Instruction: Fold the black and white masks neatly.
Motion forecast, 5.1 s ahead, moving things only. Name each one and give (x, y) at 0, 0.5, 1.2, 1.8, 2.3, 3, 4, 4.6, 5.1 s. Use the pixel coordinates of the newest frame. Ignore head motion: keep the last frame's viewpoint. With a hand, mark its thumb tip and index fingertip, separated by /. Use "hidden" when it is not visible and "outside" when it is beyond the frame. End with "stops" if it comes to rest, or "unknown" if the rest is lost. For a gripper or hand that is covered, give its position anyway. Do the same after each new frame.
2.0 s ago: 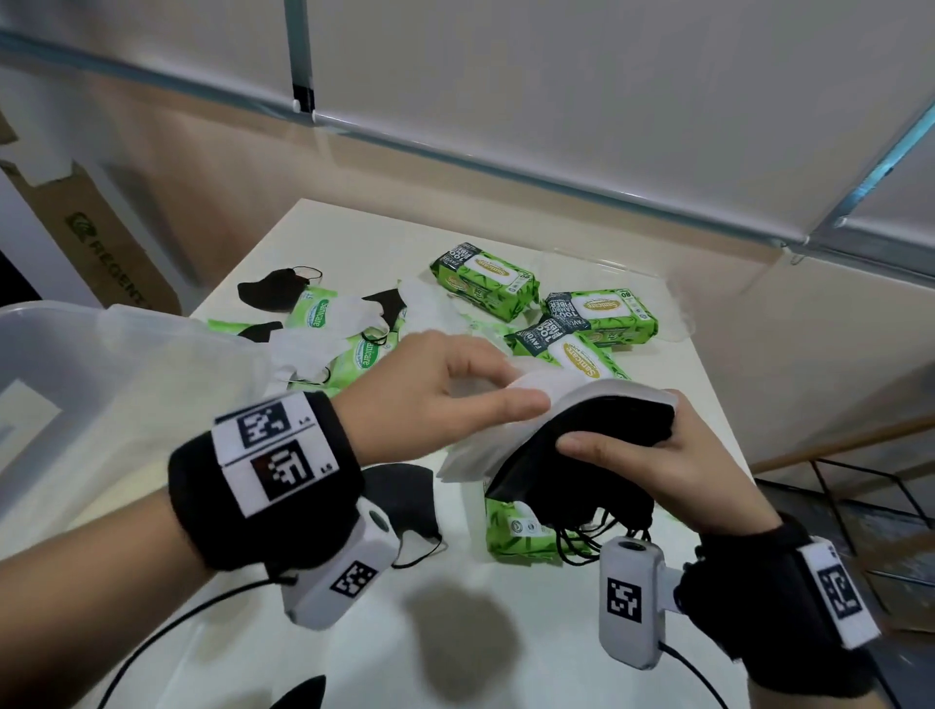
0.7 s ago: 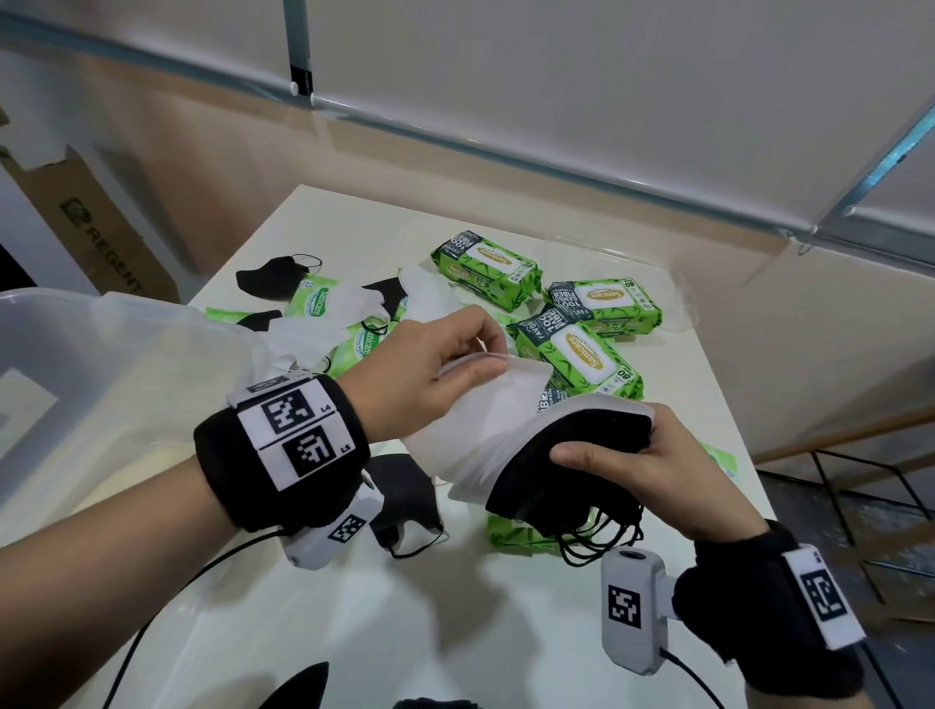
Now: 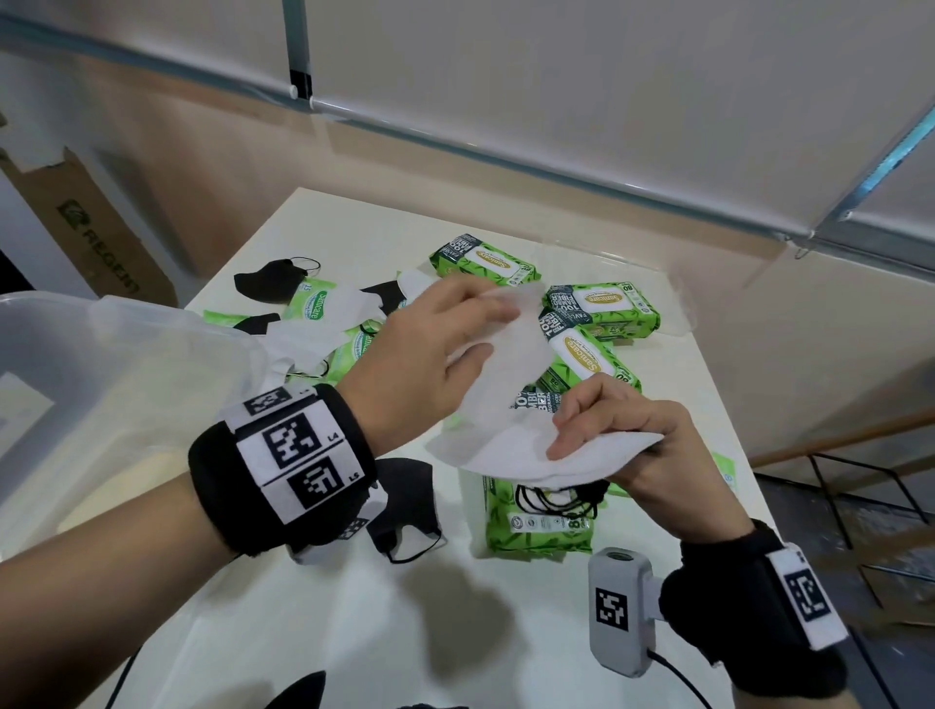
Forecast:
stack of black and white masks: (552, 453) (574, 458) (516, 428) (502, 432) (491, 425) (485, 429) (484, 418) (483, 422) (525, 404)
left hand: (486, 337)/(506, 313) (553, 426)/(558, 421) (492, 383)/(515, 371) (517, 419)/(524, 367) (478, 406)/(488, 390) (489, 381)/(511, 342) (476, 362)/(490, 355) (493, 379)/(504, 337) (479, 464)/(506, 335)
right hand: (560, 463)/(556, 458) (549, 455)/(575, 424) (564, 345)/(524, 354) (534, 409)/(519, 424) (524, 389)/(541, 441) (520, 384)/(525, 437) (509, 383)/(506, 423) (517, 387)/(489, 412) (527, 395)/(505, 389)

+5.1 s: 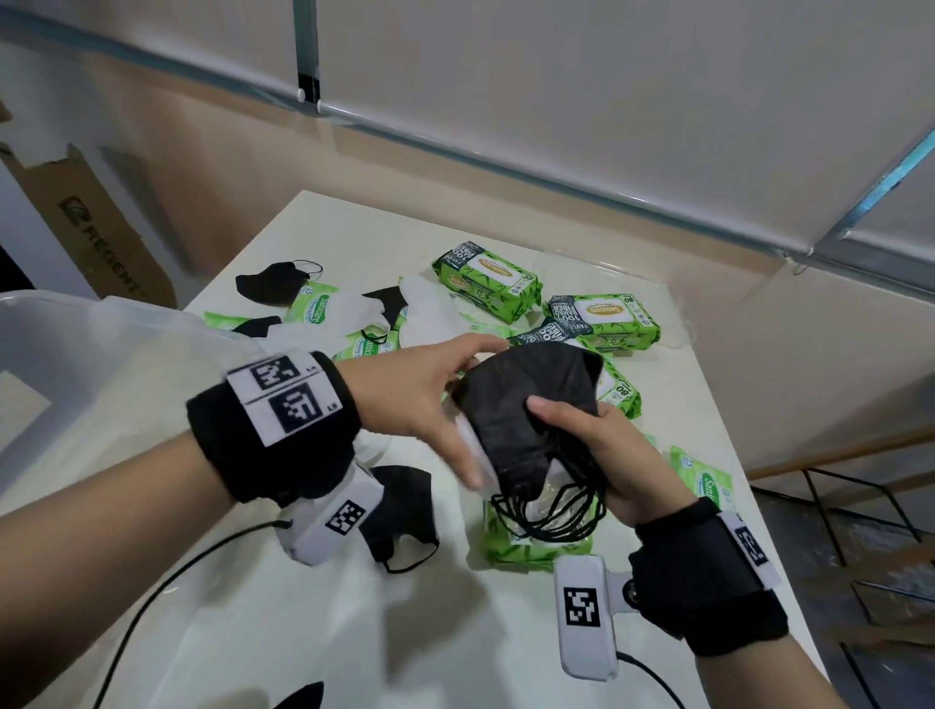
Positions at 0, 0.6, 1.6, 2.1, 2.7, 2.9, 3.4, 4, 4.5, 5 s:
stack of black and white masks: (529, 417) (540, 422) (497, 398) (473, 408) (511, 415) (506, 412) (495, 418) (502, 431) (510, 420) (498, 424)
left hand: (482, 477)/(511, 346) (463, 416)/(496, 359) (501, 419)/(505, 379) (475, 431)/(475, 396) (470, 445)/(496, 344) (458, 465)/(488, 347) (498, 422)/(494, 345) (483, 399)/(471, 387) (479, 411)/(469, 414) (500, 407)/(501, 418)
right hand: (532, 408)/(509, 401) (521, 449)/(507, 400) (546, 434)/(525, 405) (560, 420)/(542, 364) (534, 368)/(515, 378) (533, 371)/(512, 377) (527, 387)/(494, 400) (526, 396)/(496, 377) (553, 383)/(548, 362) (602, 397)/(583, 378)

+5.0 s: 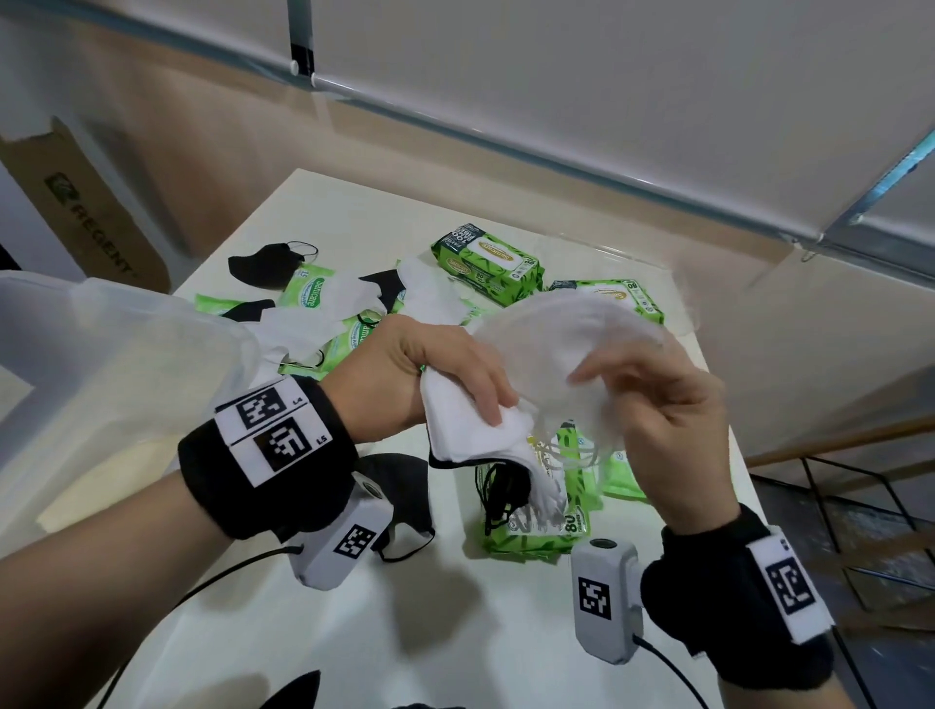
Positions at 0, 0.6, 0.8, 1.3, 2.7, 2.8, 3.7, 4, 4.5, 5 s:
stack of black and white masks: (497, 417) (482, 431) (475, 433) (474, 424) (474, 407) (477, 406) (478, 414) (518, 432) (516, 429) (521, 421)
left hand: (499, 398)/(499, 410) (501, 422)/(499, 393) (491, 433)/(490, 398) (462, 413)/(490, 390) (473, 395)/(488, 365) (467, 407)/(485, 370) (528, 417)/(510, 403) (543, 402)/(553, 380) (502, 467)/(531, 352) (477, 413)/(501, 361)
right hand: (605, 388)/(586, 369) (500, 450)/(492, 386) (516, 436)/(491, 388) (517, 430)/(531, 417) (569, 427)/(590, 433) (570, 428)/(599, 439) (567, 379)/(557, 370) (529, 383)/(512, 360) (524, 377)/(505, 376) (495, 425)/(499, 378)

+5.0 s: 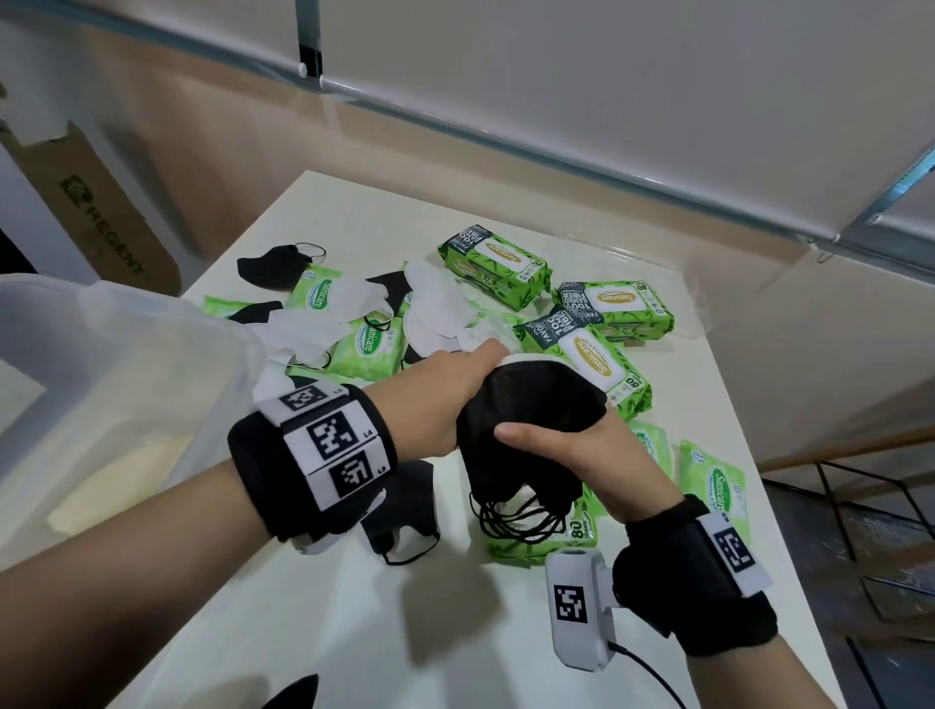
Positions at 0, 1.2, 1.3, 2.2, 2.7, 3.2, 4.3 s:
stack of black and white masks: (526, 427) (526, 442) (525, 438) (520, 442) (518, 450) (527, 444) (535, 410)
left hand: (481, 418)/(506, 365) (520, 450)/(527, 365) (513, 442)/(527, 363) (516, 447)/(522, 366) (536, 426)/(523, 403) (542, 395)/(546, 362) (549, 408)/(534, 366)
right hand: (498, 431)/(504, 383) (525, 410)/(522, 371) (529, 395)/(521, 371) (558, 383)/(539, 378) (554, 392)/(559, 412) (532, 399)/(510, 377) (538, 350)/(523, 346)

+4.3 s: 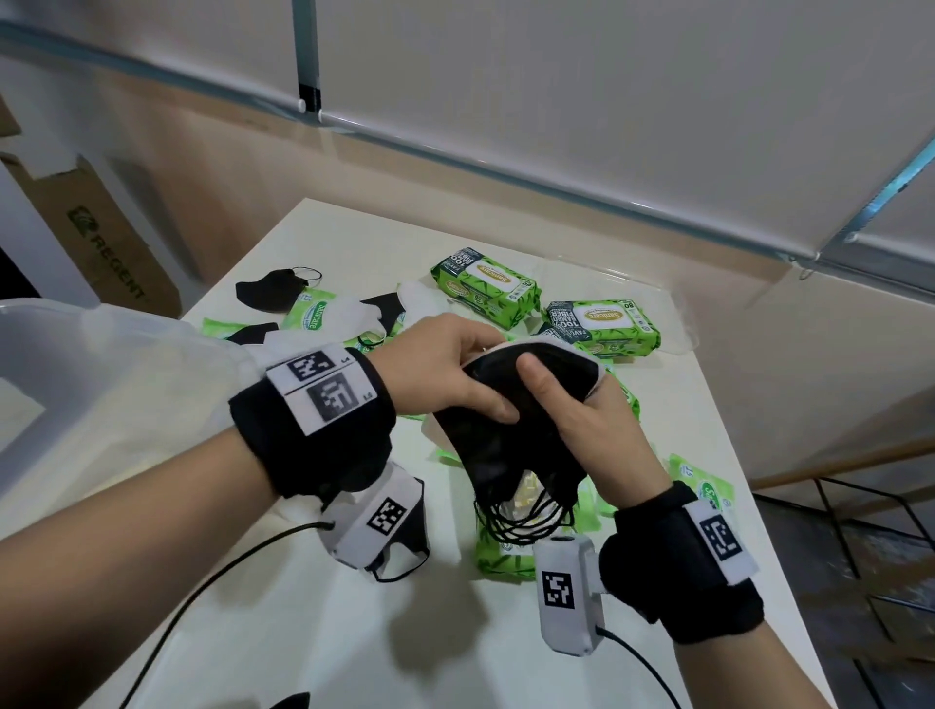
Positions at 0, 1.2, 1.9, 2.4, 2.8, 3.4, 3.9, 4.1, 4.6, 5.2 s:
stack of black and white masks: (514, 421) (568, 387) (562, 393) (561, 399) (569, 407) (553, 435) (550, 449) (572, 448) (576, 438) (565, 449)
black mask: (384, 308) (384, 308) (397, 287) (401, 296) (424, 359) (426, 371) (464, 412) (447, 390) (448, 391) (404, 369)
white mask: (351, 320) (348, 320) (383, 309) (390, 314) (413, 341) (408, 307) (443, 359) (427, 337) (427, 319) (419, 288)
white mask: (424, 301) (424, 301) (450, 312) (476, 347) (477, 333) (484, 319) (516, 364) (538, 362) (537, 355) (459, 340)
left hand: (526, 419)/(513, 380) (368, 342)/(347, 310) (437, 328)/(442, 323) (438, 350)/(431, 349) (436, 325)/(424, 326) (434, 341)/(437, 324) (479, 377)/(481, 367) (455, 368)/(445, 327) (458, 361)/(457, 358) (437, 325)/(419, 317)
right hand: (515, 364)/(502, 360) (561, 380)/(554, 374) (559, 381)/(548, 379) (558, 392)/(547, 387) (561, 397)/(552, 395) (555, 417)/(547, 421) (529, 416)/(523, 406) (555, 412)/(558, 401) (557, 408)/(565, 394) (549, 441)/(554, 422)

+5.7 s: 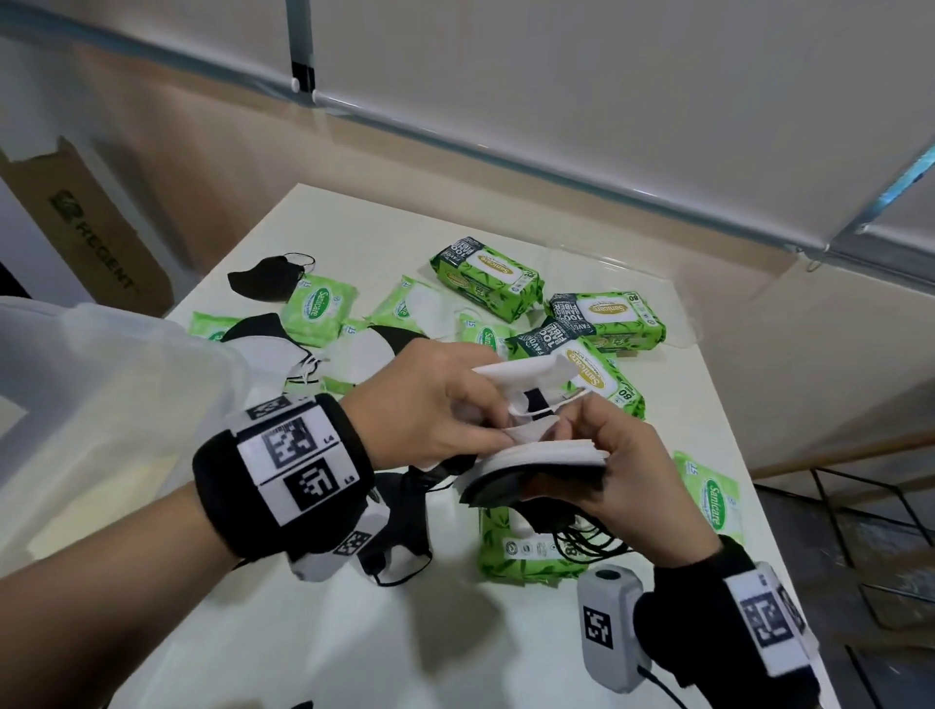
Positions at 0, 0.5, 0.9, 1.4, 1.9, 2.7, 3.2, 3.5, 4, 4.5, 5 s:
stack of black and white masks: (538, 471) (538, 466) (556, 453) (568, 459) (514, 464) (565, 453) (582, 436) (598, 425) (618, 420) (626, 413) (563, 445)
black mask: (453, 465) (538, 410) (509, 399) (461, 378) (478, 372) (539, 343) (572, 325) (590, 313) (620, 311) (647, 298) (592, 326)
white mask: (511, 377) (516, 376) (493, 363) (441, 324) (452, 333) (452, 331) (441, 314) (462, 331) (474, 366) (439, 374) (505, 335)
white mask: (538, 424) (549, 381) (545, 369) (515, 345) (516, 346) (503, 337) (538, 312) (559, 298) (593, 292) (619, 279) hidden
left hand: (528, 439)/(506, 437) (532, 444)/(526, 432) (514, 431)/(526, 404) (468, 361)/(465, 343) (488, 364)/(463, 298) (452, 333)/(443, 294) (473, 354)/(456, 314) (480, 331)/(489, 331) (438, 318)/(442, 277) (423, 345)/(455, 352) (554, 339)/(524, 352)
right hand: (511, 490)/(560, 452) (508, 475)/(538, 437) (533, 460)/(582, 427) (552, 451)/(595, 446) (507, 450)/(505, 423) (578, 435)/(544, 407) (596, 412)/(576, 386) (607, 398)/(600, 379) (631, 391)/(618, 371) (656, 384)/(623, 358) (584, 417)/(543, 389)

